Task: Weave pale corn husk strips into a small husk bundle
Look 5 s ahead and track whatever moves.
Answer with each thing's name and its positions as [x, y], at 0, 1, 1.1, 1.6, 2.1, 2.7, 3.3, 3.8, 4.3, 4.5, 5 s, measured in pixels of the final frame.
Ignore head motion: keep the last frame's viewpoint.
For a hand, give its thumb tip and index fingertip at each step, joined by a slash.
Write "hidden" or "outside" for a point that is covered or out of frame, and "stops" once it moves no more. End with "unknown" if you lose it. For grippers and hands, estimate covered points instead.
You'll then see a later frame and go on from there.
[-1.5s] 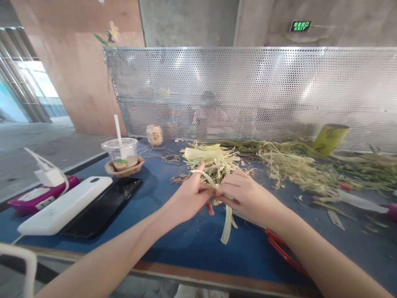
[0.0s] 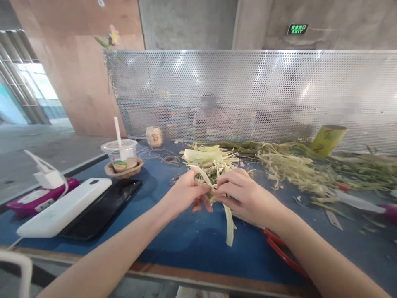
small woven corn husk bundle: [212, 191] [216, 176] [217, 179] [214, 178] [215, 174] [216, 181] [219, 182] [221, 184] [223, 182] [224, 178] [214, 181]
left hand: [217, 187]/[205, 169] [205, 166]/[194, 150] [215, 174]/[199, 150] [212, 170]/[198, 151] [212, 174]/[201, 152] [212, 184]/[220, 182] [216, 180]/[205, 153] [219, 180]/[211, 159] [222, 184]/[225, 172] [220, 182]/[224, 174] [211, 173]/[195, 156]
right hand: [217, 197]/[216, 200] [222, 186]/[227, 195] [222, 188]/[227, 196] [223, 195]/[225, 205] [227, 181]/[230, 190] [223, 186]/[231, 191] [221, 177]/[218, 192] [225, 177]/[225, 187] [228, 174]/[241, 188] [234, 167]/[242, 182] [212, 188]/[211, 184]

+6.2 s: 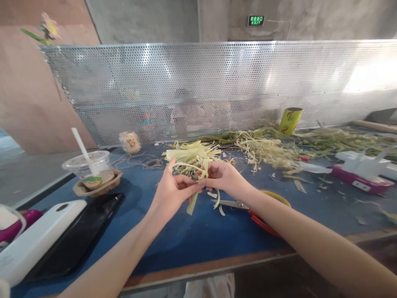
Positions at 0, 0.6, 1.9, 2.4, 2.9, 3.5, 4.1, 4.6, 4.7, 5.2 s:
left hand: [204, 183]/[174, 157] [196, 172]/[197, 169] [208, 180]/[184, 153] [203, 180]/[180, 154] [198, 177]/[175, 151] [204, 187]/[164, 150] [206, 188]/[165, 152] [195, 171]/[164, 149] [197, 174]/[168, 150] [202, 174]/[177, 154]
right hand: [197, 183]/[200, 177] [198, 183]/[197, 179] [204, 174]/[205, 177] [201, 187]/[203, 182] [208, 175]/[215, 183] [200, 189]/[193, 185] [200, 180]/[203, 180] [202, 175]/[208, 177] [203, 170]/[207, 176] [202, 170]/[203, 170]

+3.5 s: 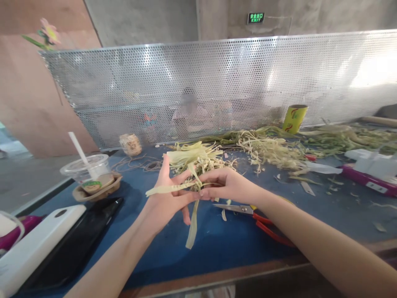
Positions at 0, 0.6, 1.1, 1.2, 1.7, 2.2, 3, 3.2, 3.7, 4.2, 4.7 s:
small woven corn husk bundle: [198, 186] [201, 184] [201, 180] [202, 177] [201, 178] [205, 182] [199, 187] [198, 187] [201, 186] [195, 181] [196, 181]
left hand: [204, 193]/[161, 154] [206, 194]/[163, 155] [194, 176]/[161, 152] [197, 179]/[166, 152] [201, 179]/[176, 157] [209, 185]/[188, 158] [206, 198]/[161, 158] [207, 197]/[161, 158] [204, 189]/[174, 158] [199, 183]/[167, 155] [197, 182]/[163, 158]
right hand: [200, 195]/[193, 190] [200, 186]/[203, 185] [202, 180]/[208, 182] [203, 174]/[207, 180] [202, 174]/[203, 174] [203, 174]/[210, 177] [198, 191]/[201, 191] [196, 184]/[201, 188] [204, 184]/[203, 179] [202, 183]/[199, 187] [201, 181]/[201, 184]

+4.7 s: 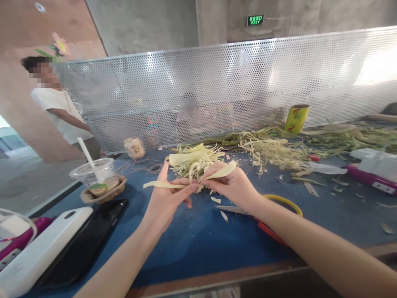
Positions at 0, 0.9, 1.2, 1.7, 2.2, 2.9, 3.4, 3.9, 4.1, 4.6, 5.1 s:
small woven corn husk bundle: [197, 183] [202, 185] [198, 183] [201, 188] [200, 191] [202, 181] [204, 184] [205, 187] [203, 185] [204, 188] [200, 191]
left hand: [199, 183]/[166, 161] [202, 185]/[171, 158] [196, 180]/[177, 168] [202, 186]/[174, 166] [208, 194]/[181, 165] [207, 184]/[170, 160] [208, 188]/[178, 166] [207, 185]/[187, 165] [204, 183]/[182, 165] [204, 184]/[193, 170] [205, 186]/[199, 193]
right hand: [202, 182]/[202, 185] [203, 179]/[213, 187] [209, 182]/[204, 176] [203, 188]/[205, 191] [199, 194]/[195, 188] [199, 182]/[212, 177] [207, 179]/[209, 178] [207, 186]/[196, 169] [207, 185]/[204, 152] [215, 176]/[203, 175] [209, 189]/[194, 187]

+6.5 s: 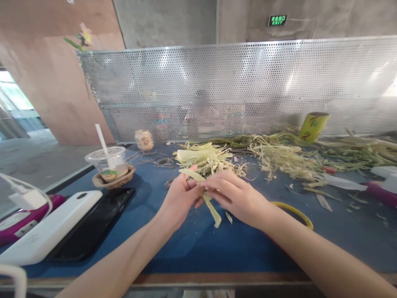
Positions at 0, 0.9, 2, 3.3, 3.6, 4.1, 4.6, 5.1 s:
small woven corn husk bundle: [205, 186] [205, 182] [213, 179] [215, 171] [214, 177] [212, 181] [211, 178] [215, 185]
left hand: [210, 180]/[195, 163] [207, 175]/[191, 157] [210, 186]/[190, 158] [203, 182]/[182, 151] [204, 183]/[182, 150] [210, 179]/[170, 153] [216, 186]/[178, 149] [223, 192]/[200, 158]
right hand: [213, 192]/[199, 187] [213, 186]/[214, 190] [220, 173]/[221, 160] [220, 171]/[225, 153] [214, 182]/[217, 160] [214, 182]/[211, 161] [211, 181]/[209, 160] [212, 187]/[206, 164]

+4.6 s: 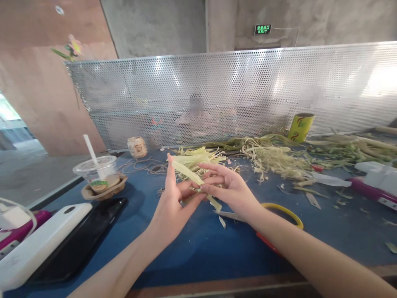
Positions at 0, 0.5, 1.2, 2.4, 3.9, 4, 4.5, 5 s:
small woven corn husk bundle: [201, 185] [205, 191] [200, 189] stops
left hand: [206, 192]/[168, 157] [213, 198]/[191, 164] [204, 188]/[184, 161] [194, 183]/[172, 157] [198, 188]/[162, 157] [196, 188]/[162, 154] [200, 193]/[165, 157] [209, 205]/[167, 166]
right hand: [201, 188]/[198, 166] [201, 194]/[195, 170] [204, 190]/[205, 183] [207, 193]/[216, 204] [200, 189]/[203, 192] [200, 190]/[204, 193] [200, 193]/[196, 190] [201, 186]/[200, 186]

